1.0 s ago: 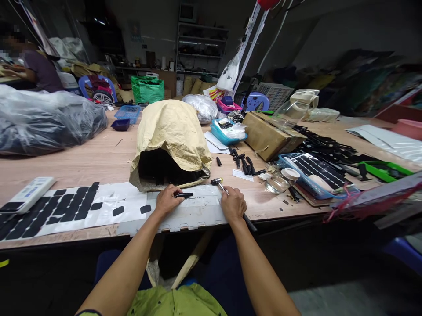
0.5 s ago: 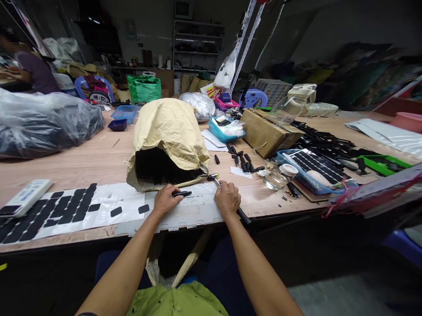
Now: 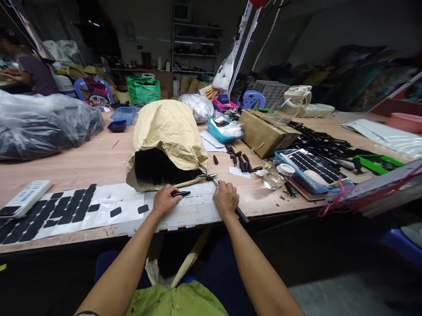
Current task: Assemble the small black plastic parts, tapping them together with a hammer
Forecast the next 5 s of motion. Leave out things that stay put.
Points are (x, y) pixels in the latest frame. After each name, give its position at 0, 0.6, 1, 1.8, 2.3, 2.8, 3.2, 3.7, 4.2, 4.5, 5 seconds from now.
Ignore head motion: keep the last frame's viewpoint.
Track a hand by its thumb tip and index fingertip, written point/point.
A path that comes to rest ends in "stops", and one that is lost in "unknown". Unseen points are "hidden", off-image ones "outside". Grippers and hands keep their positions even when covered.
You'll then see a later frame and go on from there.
black plastic part: (181, 193) (189, 209) hidden hidden hidden hidden hidden hidden hidden hidden hidden
left hand: (180, 196)/(179, 193) (186, 214)/(189, 212) unknown
right hand: (220, 187)/(219, 183) (219, 188)/(219, 183) (220, 187)/(219, 183) (219, 187)/(219, 183) (211, 178)/(213, 171) (211, 162)/(208, 162) (219, 159)/(217, 159) (195, 178)/(191, 173) (188, 164)/(186, 161) (184, 167)/(186, 167) (179, 176)/(184, 168)

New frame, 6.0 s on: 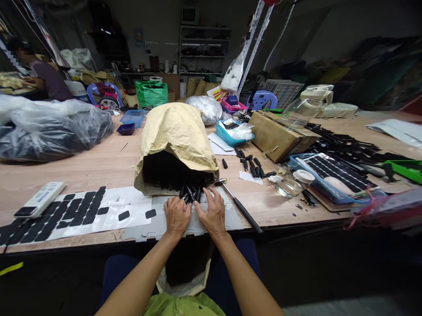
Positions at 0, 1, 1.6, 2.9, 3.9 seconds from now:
small hammer with yellow-green tip: (239, 205) (239, 205) (239, 205) (214, 234) (232, 220)
black plastic part: hidden (182, 203) (185, 205) (187, 214) (187, 214)
left hand: (188, 204)/(185, 212) (185, 202)/(183, 204) (182, 205)/(182, 203) (187, 216)/(187, 212) (187, 218)/(187, 213)
right hand: (198, 200)/(203, 189) (195, 205)/(199, 210) (203, 206)/(202, 208) (210, 235)/(208, 216) (227, 217)/(223, 206)

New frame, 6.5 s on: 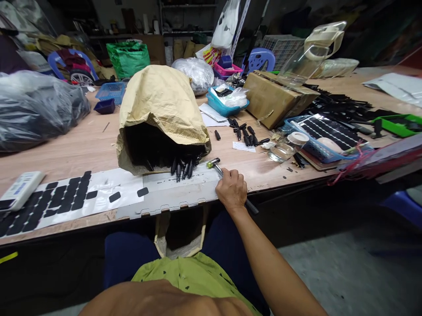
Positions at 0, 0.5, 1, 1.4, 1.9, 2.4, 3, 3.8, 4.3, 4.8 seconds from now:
small hammer with yellow-green tip: (231, 185) (230, 185) (231, 186) (231, 185) (231, 186) (218, 192) (206, 204) (236, 182) stops
black plastic part: (149, 164) (149, 164) (149, 164) (147, 164) (181, 189) (183, 189) (183, 188) (183, 190) hidden hidden
right hand: (223, 179)/(223, 170) (222, 179)/(223, 170) (223, 179)/(223, 169) (223, 179)/(222, 169) (220, 177)/(221, 169) (216, 186)/(211, 176) (203, 200)/(197, 188) (225, 171)/(225, 166) stops

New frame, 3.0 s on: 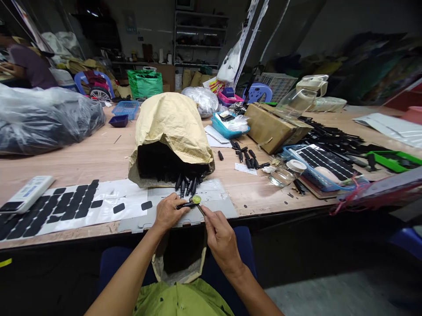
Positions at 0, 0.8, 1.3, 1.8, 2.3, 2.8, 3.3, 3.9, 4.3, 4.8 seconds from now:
small hammer with yellow-green tip: (210, 224) (239, 204) (239, 204) (238, 205) (238, 204) (238, 204) (216, 221) (216, 217) (242, 203) (239, 201)
black plastic part: hidden hidden hidden (173, 185) (192, 201) (191, 203) (189, 204) (190, 203) (191, 204) (204, 260)
left hand: (187, 207)/(188, 203) (188, 209)/(189, 205) (193, 253)/(196, 253) (177, 185)/(177, 185) (188, 202)/(189, 198) (190, 206)/(189, 203) (190, 206)/(190, 203) (190, 207)/(189, 204) (190, 207)/(189, 205) (199, 261)/(199, 256)
right hand: (207, 219)/(201, 206) (229, 192)/(228, 186) (228, 192)/(228, 186) (228, 192)/(228, 187) (228, 192)/(228, 187) (230, 192)/(227, 186) (210, 213)/(204, 202) (212, 210)/(206, 201) (232, 190)/(230, 185) (230, 188)/(229, 182)

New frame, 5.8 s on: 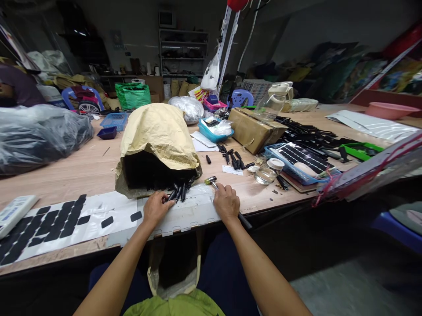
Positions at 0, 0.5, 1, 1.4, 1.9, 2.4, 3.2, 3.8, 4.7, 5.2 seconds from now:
small hammer with yellow-green tip: (228, 202) (228, 202) (201, 219) (196, 223) (198, 219) (227, 205) (225, 204) (225, 204) (213, 206) (199, 221)
black plastic part: (168, 197) (170, 205) (172, 209) (172, 209) (172, 208) (172, 209) hidden hidden hidden hidden
black plastic part: hidden hidden hidden hidden hidden hidden (172, 193) (171, 190) (179, 206) (178, 207)
left hand: (172, 200)/(167, 201) (172, 208)/(171, 204) (172, 211)/(173, 207) (172, 212)/(174, 208) (173, 212)/(174, 208) (173, 211)/(173, 208) (188, 265)/(188, 251) (172, 192)/(170, 196) (177, 209)/(177, 207) (177, 209)/(179, 206)
right hand: (219, 191)/(218, 185) (218, 191)/(217, 185) (197, 212)/(191, 203) (192, 216)/(186, 207) (194, 212)/(189, 204) (217, 194)/(216, 188) (217, 194)/(216, 188) (216, 193)/(216, 188) (208, 200)/(204, 194) (196, 215)/(190, 206)

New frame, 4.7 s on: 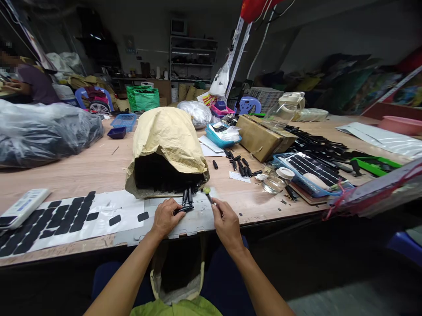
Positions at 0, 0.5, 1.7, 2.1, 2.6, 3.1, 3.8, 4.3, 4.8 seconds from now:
small hammer with yellow-green tip: (220, 212) (205, 226) (233, 209) (232, 209) (232, 208) (231, 208) (228, 209) (205, 224) (218, 214)
black plastic part: (184, 210) (183, 211) (187, 226) (187, 262) hidden hidden hidden hidden hidden
black plastic part: hidden hidden (185, 198) (185, 198) (185, 198) (184, 195) (182, 206) stops
left hand: (183, 212)/(183, 210) (182, 213)/(185, 210) (184, 233)/(189, 230) (185, 269)/(187, 259) (202, 245)/(204, 223) (185, 196)/(183, 197) (182, 210)/(182, 206) stops
right hand: (215, 205)/(211, 199) (203, 220)/(196, 211) (224, 196)/(222, 189) (224, 196)/(222, 189) (223, 196)/(222, 189) (223, 196)/(222, 189) (221, 199)/(218, 192) (201, 216)/(194, 207) (214, 206)/(209, 199)

